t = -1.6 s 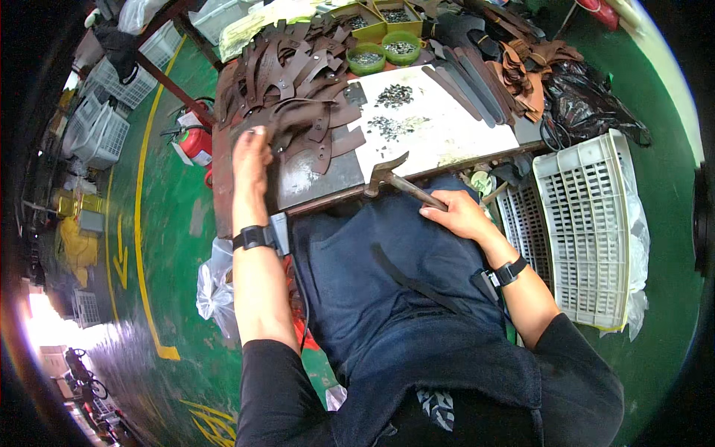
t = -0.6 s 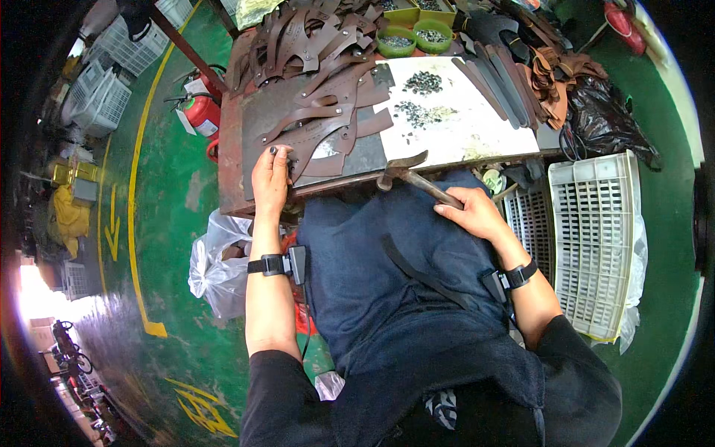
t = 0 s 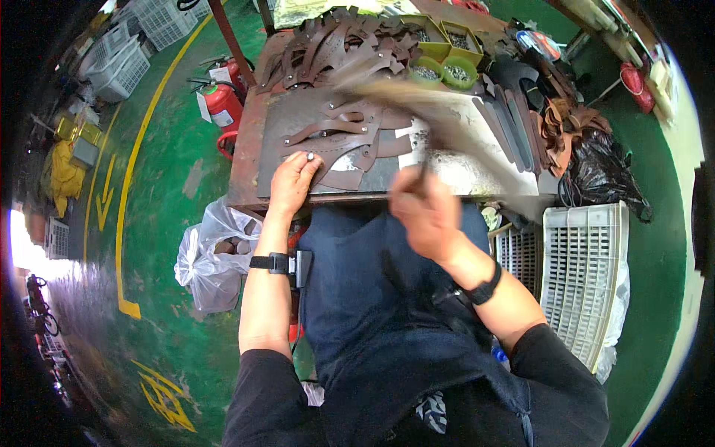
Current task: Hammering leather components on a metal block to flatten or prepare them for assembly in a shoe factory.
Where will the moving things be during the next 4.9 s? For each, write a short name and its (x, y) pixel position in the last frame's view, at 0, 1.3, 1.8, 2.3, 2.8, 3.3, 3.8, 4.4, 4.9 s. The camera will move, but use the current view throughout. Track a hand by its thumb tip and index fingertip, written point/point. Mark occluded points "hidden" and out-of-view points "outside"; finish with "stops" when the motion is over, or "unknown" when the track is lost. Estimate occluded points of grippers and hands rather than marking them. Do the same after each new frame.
claw hammer: (433, 143) (368, 126) (426, 139) (502, 132) (420, 113) (342, 136) (444, 199) (439, 204) (445, 211)
small metal punch: (309, 158) (298, 162) (326, 177) (296, 196) (295, 193) (297, 191) (249, 213) (257, 272) (365, 151)
brown leather sandal upper: (335, 148) (328, 147) (333, 151) (312, 177) (312, 176) (316, 181) (272, 201) (287, 276) hidden
left hand: (317, 162)/(315, 162) (308, 165)/(305, 169) (327, 183)/(321, 175) (298, 202)/(293, 197) (296, 198)/(294, 191) (300, 198)/(297, 193) (260, 217)/(255, 216) (265, 269)/(268, 261) (404, 142)/(421, 163)
right hand: (389, 197)/(393, 190) (383, 187)/(387, 191) (429, 196)/(427, 200) (472, 204)/(453, 190) (421, 178)/(406, 182) (359, 178)/(361, 191) (454, 231)/(463, 237) (449, 232)/(458, 237) (449, 231)/(456, 233)

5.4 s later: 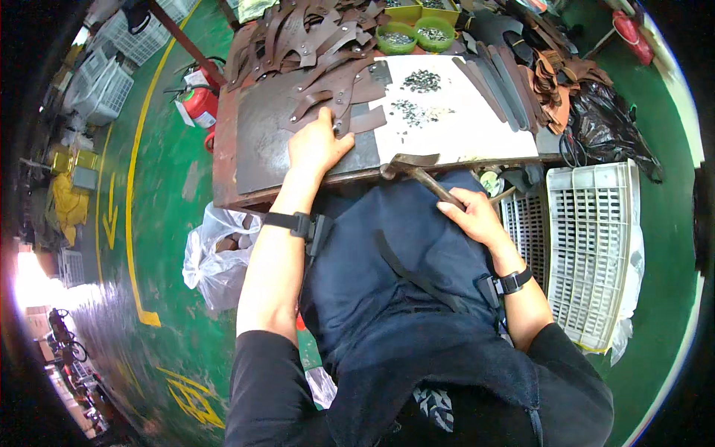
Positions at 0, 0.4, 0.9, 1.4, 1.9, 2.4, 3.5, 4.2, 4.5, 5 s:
claw hammer: (425, 179) (422, 177) (421, 178) (419, 182) (420, 170) (355, 131) (355, 137) (425, 137) (393, 147) (289, 151)
small metal punch: (336, 127) (318, 136) (294, 148) (269, 161) (295, 139) (303, 143) (296, 153) (285, 189) (287, 182) (294, 179)
brown leather sandal upper: (335, 101) (335, 94) (316, 73) (314, 132) (320, 130) (320, 135) (317, 135) (311, 165) (312, 161) (310, 166)
left hand: (350, 138)/(328, 118) (343, 113)/(322, 102) (279, 80)/(275, 72) (277, 164)/(281, 158) (304, 139)/(305, 145) (312, 145)/(310, 146) (311, 154)/(307, 158) (294, 187)/(299, 180) stops
right hand: (442, 206)/(448, 207) (440, 207)/(446, 206) (439, 207)/(444, 205) (435, 208)/(442, 206) (432, 205)/(436, 204) (365, 171)/(370, 168) (372, 184)/(381, 194) (432, 200)/(426, 204) (409, 191)/(415, 189) (311, 163)/(324, 161)

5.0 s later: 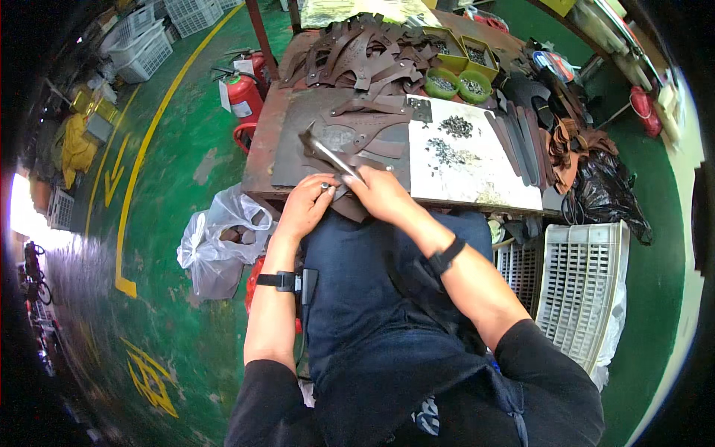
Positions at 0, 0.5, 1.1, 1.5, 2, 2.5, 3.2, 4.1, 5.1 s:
claw hammer: (332, 159) (490, 168) (498, 163) (441, 205) (444, 204) (444, 206) (559, 192) (592, 170) (413, 155)
small metal punch: (325, 187) (337, 168) (314, 169) (299, 170) (324, 170) (315, 153) (334, 159) (327, 166) (338, 181)
brown leather sandal upper: (341, 179) (348, 168) (292, 273) hidden hidden hidden hidden hidden hidden
brown leather sandal upper: (366, 125) (366, 125) (366, 125) (366, 125) (351, 144) (347, 149) (347, 149) (344, 150) (343, 167)
left hand: (327, 193)/(333, 186) (331, 177)/(322, 176) (278, 285)/(287, 290) (308, 171)/(306, 158) (330, 171)/(328, 158) (325, 153)/(327, 161) (340, 163)/(339, 165) (335, 169)/(336, 175) (338, 186)/(334, 178)
right hand: (350, 174)/(360, 176) (455, 207)/(458, 219) (474, 203)/(471, 211) (448, 235)/(459, 242) (451, 235)/(462, 245) (451, 235)/(458, 242) (460, 204)/(447, 198) (521, 209)/(482, 191) (420, 193)/(421, 207)

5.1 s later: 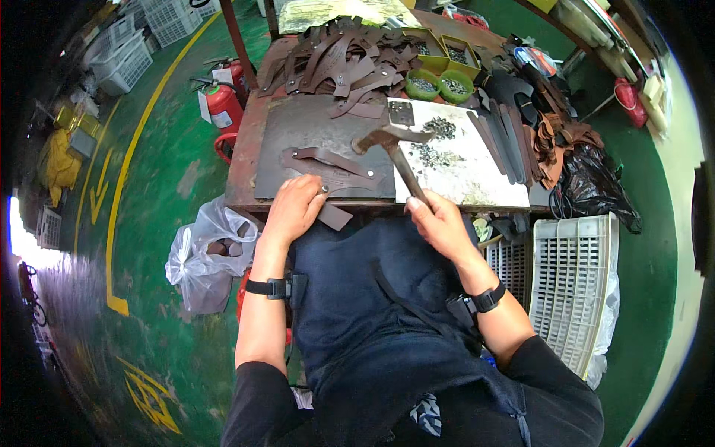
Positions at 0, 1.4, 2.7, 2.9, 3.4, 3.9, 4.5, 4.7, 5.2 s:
claw hammer: (400, 161) (456, 206) (426, 217) (428, 220) (431, 216) (433, 211) (424, 153) (492, 120) (408, 144)
small metal punch: (324, 189) (245, 223) (244, 191) (320, 113) (318, 109) (299, 152) (316, 152) (320, 154) (308, 152)
brown leather sandal upper: (330, 175) (252, 208) hidden hidden hidden hidden hidden hidden hidden
brown leather sandal upper: hidden hidden (356, 98) (356, 98) (351, 99) (346, 154) (344, 157) (350, 152) (344, 154)
left hand: (324, 195)/(320, 186) (256, 231)/(251, 235) (262, 186)/(264, 179) (330, 119)/(318, 104) (315, 112)/(326, 95) (308, 155)/(310, 154) (325, 155)/(326, 159) (327, 158)/(329, 160) (320, 155)/(319, 162)
right hand: (408, 199)/(410, 213) (458, 234)/(462, 235) (440, 242)/(446, 244) (440, 244)/(447, 246) (443, 242)/(451, 246) (442, 239)/(447, 241) (435, 209)/(425, 208) (428, 186)/(416, 167) (418, 196)/(416, 204)

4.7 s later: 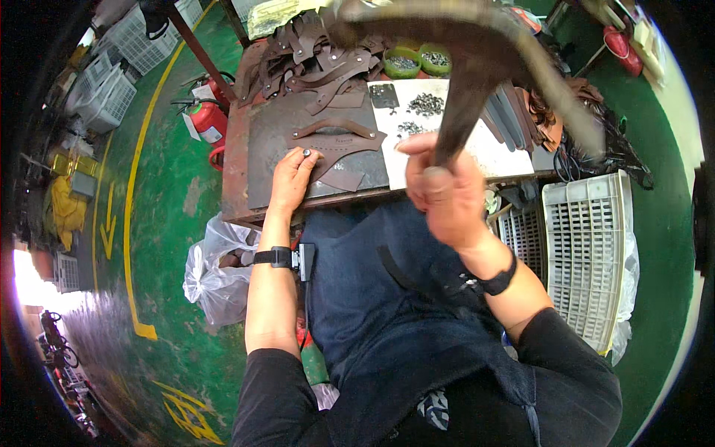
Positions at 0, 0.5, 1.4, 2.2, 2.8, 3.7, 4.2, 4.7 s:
claw hammer: (467, 89) (387, 129) (381, 116) (392, 157) (309, 134) (441, 192) (436, 199) (419, 206)
small metal punch: (306, 153) (294, 154) (291, 155) (307, 171) (305, 169) (218, 249) (259, 187) (310, 125)
brown leather sandal upper: (337, 145) (332, 148) (334, 149) (328, 152) (317, 160) (245, 234) (298, 282) hidden
left hand: (314, 156)/(317, 158) (306, 154)/(307, 161) (303, 155)/(307, 162) (310, 178)/(306, 173) (309, 173)/(310, 164) (231, 242)/(237, 251) (279, 291)/(287, 290) (315, 130)/(307, 115)
right hand: (407, 174)/(394, 154) (406, 182)/(407, 190) (397, 173)/(400, 174) (411, 182)/(417, 183) (335, 152)/(345, 155) (454, 224)/(460, 226) (447, 228)/(455, 228) (438, 231)/(450, 235)

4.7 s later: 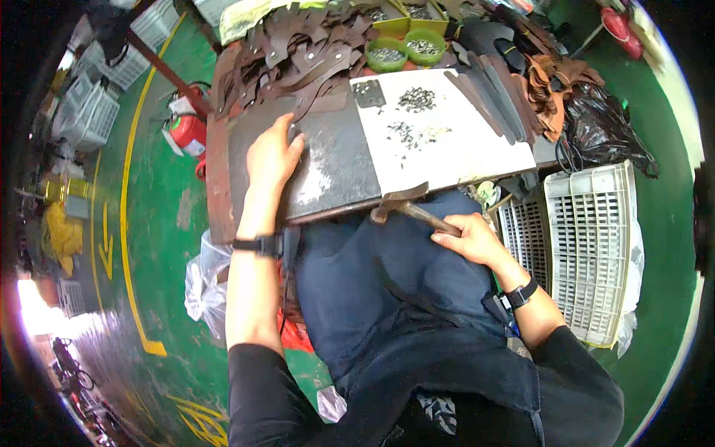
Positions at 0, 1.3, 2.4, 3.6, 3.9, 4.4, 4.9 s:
claw hammer: (416, 211) (419, 205) (371, 145) (445, 115) (337, 156) (408, 181) (355, 166)
small metal punch: (292, 133) (272, 156) (325, 148) (293, 163) (298, 164) (271, 197) (272, 201)
brown leather sandal upper: (318, 93) (322, 152) (329, 141) (318, 154) (319, 160) (295, 183) (292, 186)
left hand: (298, 139)/(288, 123) (288, 158)/(293, 157) (330, 156)/(319, 163) (305, 166)/(303, 172) (308, 167)/(302, 172) (284, 201)/(283, 201) (280, 204)/(284, 202)
right hand: (437, 238)/(451, 240) (441, 237)/(450, 235) (388, 182)/(386, 178) (423, 212)/(417, 200) (366, 197)/(374, 196) (424, 228)/(424, 230) (374, 191)/(384, 188)

